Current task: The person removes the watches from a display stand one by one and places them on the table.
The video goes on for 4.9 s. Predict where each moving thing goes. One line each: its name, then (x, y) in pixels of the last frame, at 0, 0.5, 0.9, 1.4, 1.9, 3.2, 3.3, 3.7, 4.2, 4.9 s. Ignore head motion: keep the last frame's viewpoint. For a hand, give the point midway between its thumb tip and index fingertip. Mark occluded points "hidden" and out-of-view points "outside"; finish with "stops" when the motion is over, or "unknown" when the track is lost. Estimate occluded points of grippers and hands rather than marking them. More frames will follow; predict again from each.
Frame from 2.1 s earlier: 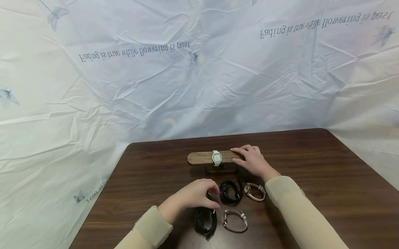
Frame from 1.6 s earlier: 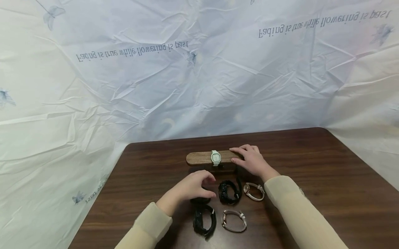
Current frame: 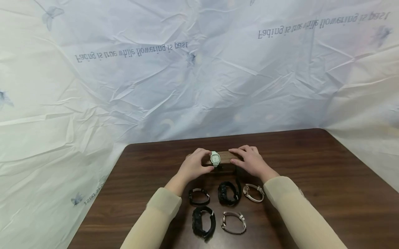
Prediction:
white digital watch: (215, 159) (215, 159) (215, 159) (214, 160) (212, 159) (208, 159) (208, 159) (208, 159) (202, 160) (201, 160)
left hand: (214, 161) (217, 161) (218, 160) (217, 161) (216, 161) (212, 161) (212, 160) (213, 161) (206, 161) (205, 162)

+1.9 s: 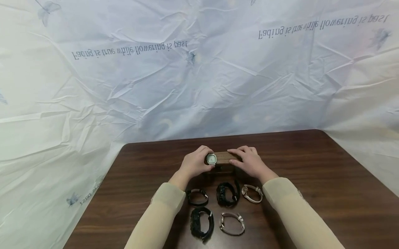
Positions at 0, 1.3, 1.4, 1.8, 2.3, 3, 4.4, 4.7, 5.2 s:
white digital watch: (211, 160) (207, 159) (207, 160) (207, 160) (201, 160) (200, 160) (192, 160) stops
left hand: (215, 161) (211, 161) (211, 161) (211, 161) (205, 161) (204, 162) (195, 162) stops

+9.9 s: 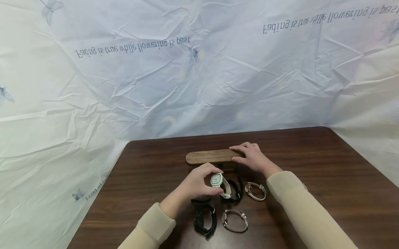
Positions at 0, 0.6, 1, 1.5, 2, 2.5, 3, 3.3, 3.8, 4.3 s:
white digital watch: (220, 184) (229, 193) (238, 200) (248, 208) (255, 211) (265, 212) (270, 221) stops
left hand: (224, 184) (230, 192) (238, 199) (246, 207) (253, 212) (261, 215) (266, 226) stops

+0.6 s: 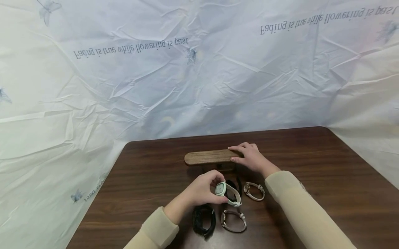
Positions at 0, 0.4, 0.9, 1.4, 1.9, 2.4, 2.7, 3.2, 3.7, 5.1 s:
white digital watch: (228, 193) (237, 200) (246, 208) (253, 211) (263, 212) (268, 221) (270, 223) (268, 221) stops
left hand: (228, 193) (237, 199) (244, 208) (252, 212) (259, 215) (264, 226) (264, 229) (262, 228) (262, 227) (259, 217)

